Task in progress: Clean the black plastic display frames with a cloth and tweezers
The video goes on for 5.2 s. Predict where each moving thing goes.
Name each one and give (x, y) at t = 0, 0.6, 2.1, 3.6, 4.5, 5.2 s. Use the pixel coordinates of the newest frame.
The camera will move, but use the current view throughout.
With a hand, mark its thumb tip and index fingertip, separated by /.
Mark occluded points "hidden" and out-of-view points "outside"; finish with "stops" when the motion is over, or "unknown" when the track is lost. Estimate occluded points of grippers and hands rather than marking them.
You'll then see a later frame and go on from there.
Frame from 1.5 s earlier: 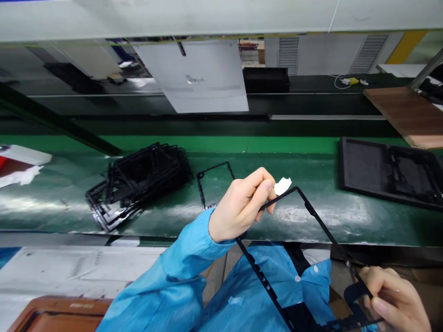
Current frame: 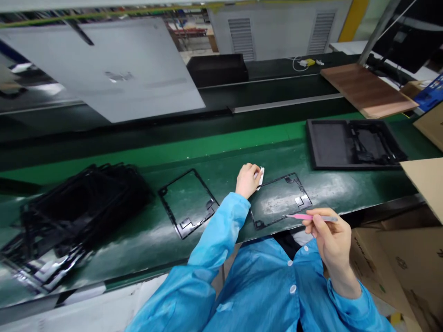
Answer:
black plastic display frame: (280, 200) (280, 200) (272, 190) (273, 194) stops
small white cloth: (260, 177) (289, 220) (248, 192) (250, 194) (252, 201) (266, 189)
pink tweezers: (310, 218) (315, 225) hidden hidden hidden hidden
left hand: (261, 172)/(259, 174) (294, 224)/(285, 220) (254, 205)/(243, 190) (251, 215)/(247, 203) stops
right hand: (314, 215)/(307, 213) (318, 224)/(312, 220) (253, 184)/(252, 190) (248, 188)/(252, 195) (251, 196)/(252, 201) (266, 183)/(265, 188)

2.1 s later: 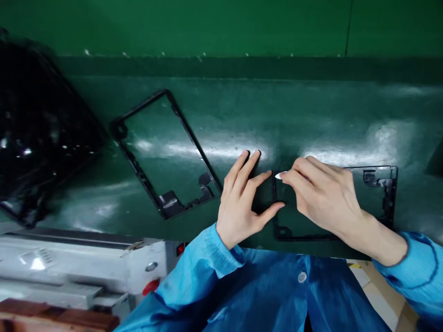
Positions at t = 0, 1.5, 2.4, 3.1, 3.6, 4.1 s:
small white cloth: (280, 175) (278, 179) (280, 195) (309, 179) (286, 179) (275, 179)
left hand: (285, 203)/(272, 173) (275, 213)/(274, 195) (274, 211)/(274, 194) (274, 211)/(274, 193) (275, 211)/(276, 193) (291, 248)/(270, 195)
right hand: (296, 171)/(290, 180) (285, 178)/(288, 191) (287, 195)/(285, 200) (325, 179)/(317, 185) (303, 173)/(294, 179) (295, 170)/(289, 181)

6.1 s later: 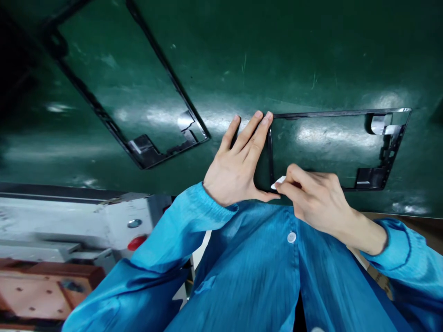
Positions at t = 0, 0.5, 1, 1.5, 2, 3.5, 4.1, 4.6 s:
black plastic display frame: (332, 152) (331, 153) (316, 156) (300, 171) (305, 175) (321, 170) (326, 167) (325, 166)
small white cloth: (278, 184) (317, 188) (372, 186) (357, 191) (387, 162) (352, 130) (317, 131) (369, 130)
left hand: (286, 189)/(276, 119) (282, 184)/(276, 120) (284, 196)/(274, 119) (270, 184)/(285, 149) (290, 173)/(303, 134) (273, 162)/(275, 145) (276, 159)/(273, 139) (273, 158)/(270, 141)
right hand: (287, 182)/(283, 191) (335, 189)/(321, 195) (389, 192)/(374, 193) (369, 198)/(358, 199) (389, 169)/(389, 167) (357, 137)/(347, 138) (328, 141)/(312, 140) (373, 136)/(363, 135)

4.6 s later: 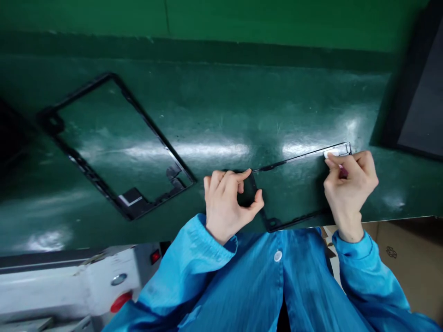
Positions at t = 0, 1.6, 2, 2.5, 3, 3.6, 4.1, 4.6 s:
black plastic display frame: (303, 186) outside outside outside outside outside outside hidden
black plastic display frame: hidden hidden hidden (196, 130) (211, 128) (228, 127) (258, 130) (279, 125)
black plastic display frame: (118, 148) (118, 148) (118, 148) (118, 148) (64, 161) hidden hidden hidden
small white cloth: (328, 155) hidden (330, 180) (320, 180) (304, 171) (279, 157) (295, 142) (316, 148)

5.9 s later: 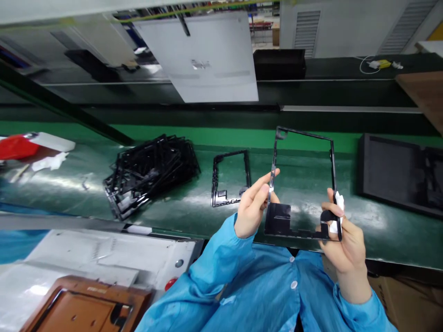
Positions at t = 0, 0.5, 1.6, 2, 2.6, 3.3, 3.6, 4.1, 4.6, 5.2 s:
black plastic display frame: (303, 186) (301, 193) (287, 189) (286, 189) (287, 190) (292, 203) stops
small white cloth: (339, 202) (334, 207) (274, 216) (272, 221) (272, 220) (274, 237) (275, 238) (275, 222) (277, 209) (277, 211)
left hand: (268, 185)/(278, 171) (268, 184)/(275, 167) (275, 229)/(276, 202) (274, 227)/(276, 201) (274, 228)/(277, 202) (279, 248)/(273, 212) (278, 243)/(275, 197) (278, 239)/(276, 197) (279, 238)/(277, 196) (280, 234)/(277, 197)
right hand: (336, 210)/(330, 192) (330, 217)/(325, 198) (279, 215)/(274, 218) (278, 218)/(273, 223) (277, 218)/(274, 224) (279, 236)/(275, 242) (280, 237)/(276, 248) (281, 222)/(275, 226) (282, 207)/(278, 210) (281, 208)/(278, 212)

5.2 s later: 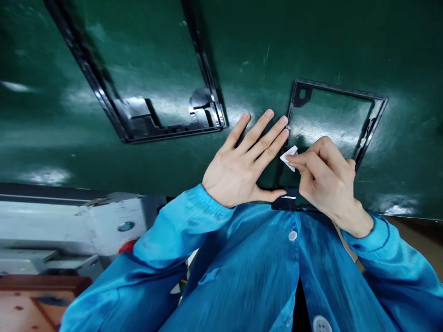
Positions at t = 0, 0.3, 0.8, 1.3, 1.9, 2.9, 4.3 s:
black plastic display frame: (327, 148) (327, 150) (325, 155) (326, 155) (333, 174) (327, 181) (345, 170)
small white cloth: (289, 158) (285, 174) (292, 147) (300, 116) (291, 140) (324, 140) (298, 153)
left hand: (290, 195)/(297, 130) (289, 193)/(296, 130) (288, 190)/(289, 134) (286, 185)/(284, 140) (294, 205)/(295, 173) (294, 199)/(302, 183) (293, 217)/(303, 185)
right hand: (300, 154)/(290, 159) (298, 174)/(285, 177) (304, 143)/(293, 150) (317, 106)/(303, 119) (306, 133)/(294, 138) (345, 138)/(323, 140) (319, 147)/(301, 155)

